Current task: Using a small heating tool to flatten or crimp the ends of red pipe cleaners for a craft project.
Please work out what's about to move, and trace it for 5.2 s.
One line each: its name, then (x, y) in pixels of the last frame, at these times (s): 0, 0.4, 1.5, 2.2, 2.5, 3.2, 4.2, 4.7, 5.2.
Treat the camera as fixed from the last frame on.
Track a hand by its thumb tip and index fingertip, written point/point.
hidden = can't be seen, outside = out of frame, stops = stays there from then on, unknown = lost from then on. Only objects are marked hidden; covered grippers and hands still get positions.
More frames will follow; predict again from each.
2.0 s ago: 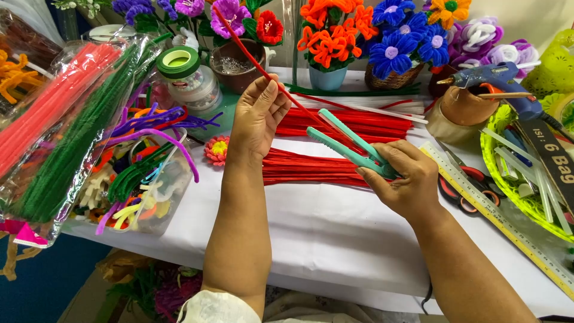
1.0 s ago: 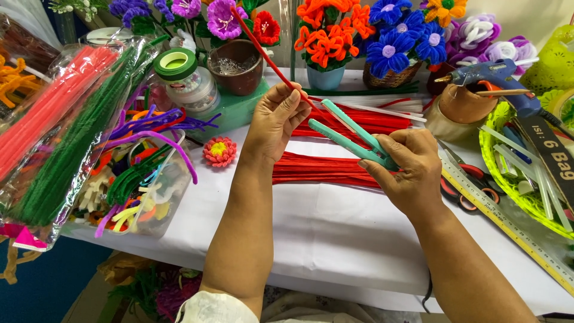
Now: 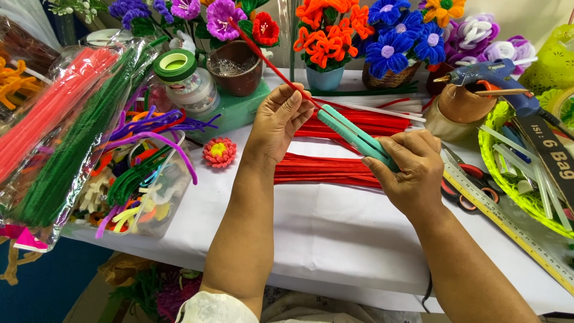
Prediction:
teal mini hair straightener: (358, 138) (359, 138) (359, 140) (358, 142) (357, 144) (360, 140) (482, 83) (470, 86) (462, 87)
red pipe cleaner: (292, 86) (294, 85) (250, 80) (231, 81) (230, 80) (229, 80) hidden hidden hidden
left hand: (298, 95)/(301, 87) (301, 95)/(306, 85) (252, 84)/(256, 81) (228, 82)/(233, 78) (226, 82)/(229, 78) (225, 81)/(230, 75) (307, 154)/(316, 162) (310, 134)/(316, 136) (308, 130)/(317, 131)
right hand: (366, 155)/(373, 139) (365, 155)/(374, 140) (365, 160)/(374, 138) (366, 159)/(375, 139) (365, 160)/(372, 142) (367, 161)/(377, 139) (470, 110)/(463, 120) (460, 112)/(458, 110) (453, 112)/(453, 110)

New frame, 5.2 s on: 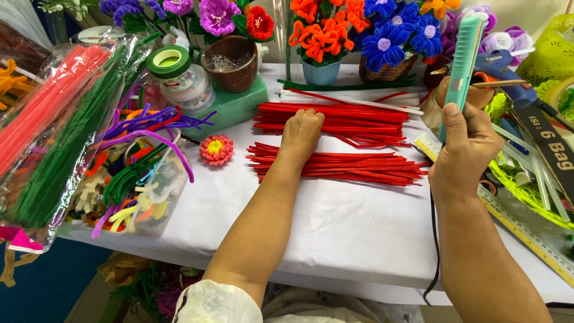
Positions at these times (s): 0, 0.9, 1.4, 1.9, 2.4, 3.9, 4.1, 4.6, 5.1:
teal mini hair straightener: (459, 79) (390, 105) (397, 104) (412, 97) (409, 97) (339, 149) stops
red pipe cleaner: hidden hidden (315, 108) (312, 95) (316, 98) (256, 79) (255, 80) (258, 81) (261, 81)
left hand: (305, 125)/(315, 127) (307, 123)/(311, 122) (306, 113)/(306, 109) (307, 100)/(308, 101) (306, 97)/(309, 96) (264, 77)/(259, 79) (263, 77)/(258, 79) (264, 77)/(259, 78) (269, 77)/(265, 80)
right hand: (450, 105)/(450, 103) (403, 117)/(383, 121) (406, 116)/(390, 122) (417, 116)/(404, 119) (418, 115)/(398, 114) (353, 159)/(340, 159) (352, 162)/(340, 161) (356, 163)/(346, 162) (351, 163)/(341, 162)

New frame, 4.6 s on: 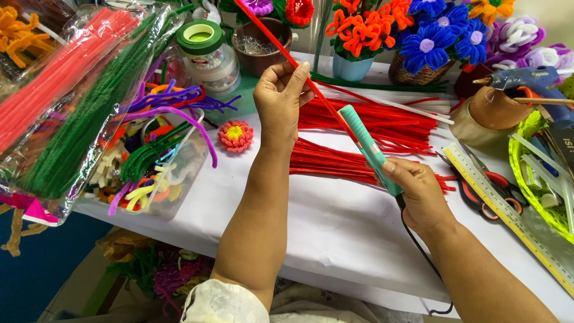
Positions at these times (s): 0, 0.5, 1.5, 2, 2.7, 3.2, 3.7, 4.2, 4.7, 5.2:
red pipe cleaner: (297, 67) (301, 68) (305, 65) (312, 68) (303, 71) stops
left hand: (305, 64)/(298, 65) (311, 65)/(304, 67) (317, 67)/(312, 69) (303, 64)/(313, 66) (297, 63)/(299, 62) (294, 64)/(294, 59) stops

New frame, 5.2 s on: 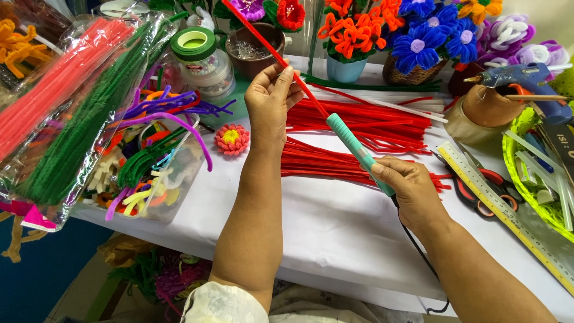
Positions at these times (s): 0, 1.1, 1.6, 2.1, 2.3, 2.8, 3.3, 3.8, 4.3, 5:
teal mini hair straightener: (361, 154) (380, 139) (391, 135) (380, 142) (366, 150) (377, 142) (366, 151) (368, 151) (366, 151) (359, 157)
red pipe cleaner: (295, 75) (336, 76) (347, 61) (335, 80) (310, 88) (302, 84) (320, 93) (327, 92) (323, 96) (312, 103)
right hand: (367, 167)/(361, 164) (389, 152)/(381, 151) (401, 149)/(394, 160) (389, 155)/(380, 157) (374, 162)/(366, 160) (385, 154)/(373, 154) (376, 163)/(367, 161) (376, 162)/(368, 160) (375, 162)/(367, 160) (369, 168)/(361, 166)

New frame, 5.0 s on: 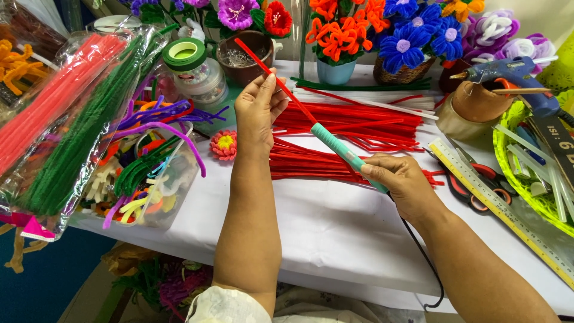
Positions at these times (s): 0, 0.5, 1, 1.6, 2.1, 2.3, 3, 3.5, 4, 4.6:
red pipe cleaner: (301, 107) (299, 108) (299, 108) (301, 106) (320, 113) (323, 113) (322, 115) stops
left hand: (272, 77)/(273, 71) (269, 77)/(269, 70) (273, 78)/(268, 72) (278, 80)/(274, 73) (300, 85)/(295, 77) (303, 85)/(298, 77) (299, 81)/(298, 76) (300, 83)/(298, 76) (295, 81)/(293, 75) (292, 81)/(290, 75)

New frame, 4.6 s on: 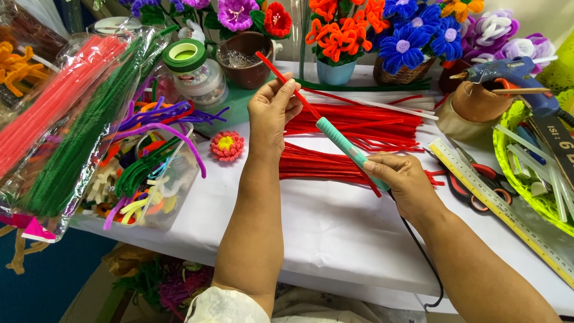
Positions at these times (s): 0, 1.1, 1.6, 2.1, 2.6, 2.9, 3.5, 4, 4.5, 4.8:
red pipe cleaner: (320, 119) (332, 125) (336, 128) (337, 134) (330, 138) (329, 141) (329, 145) (328, 145) (336, 146) (340, 146)
left hand: (292, 82)/(290, 76) (310, 88)/(306, 80) (314, 89)/(310, 80) (285, 78)/(287, 79) (265, 74)/(268, 75) (262, 75)/(266, 75) (264, 75)/(265, 78) (265, 76)/(266, 79) (280, 78)/(281, 83) (282, 78)/(283, 83)

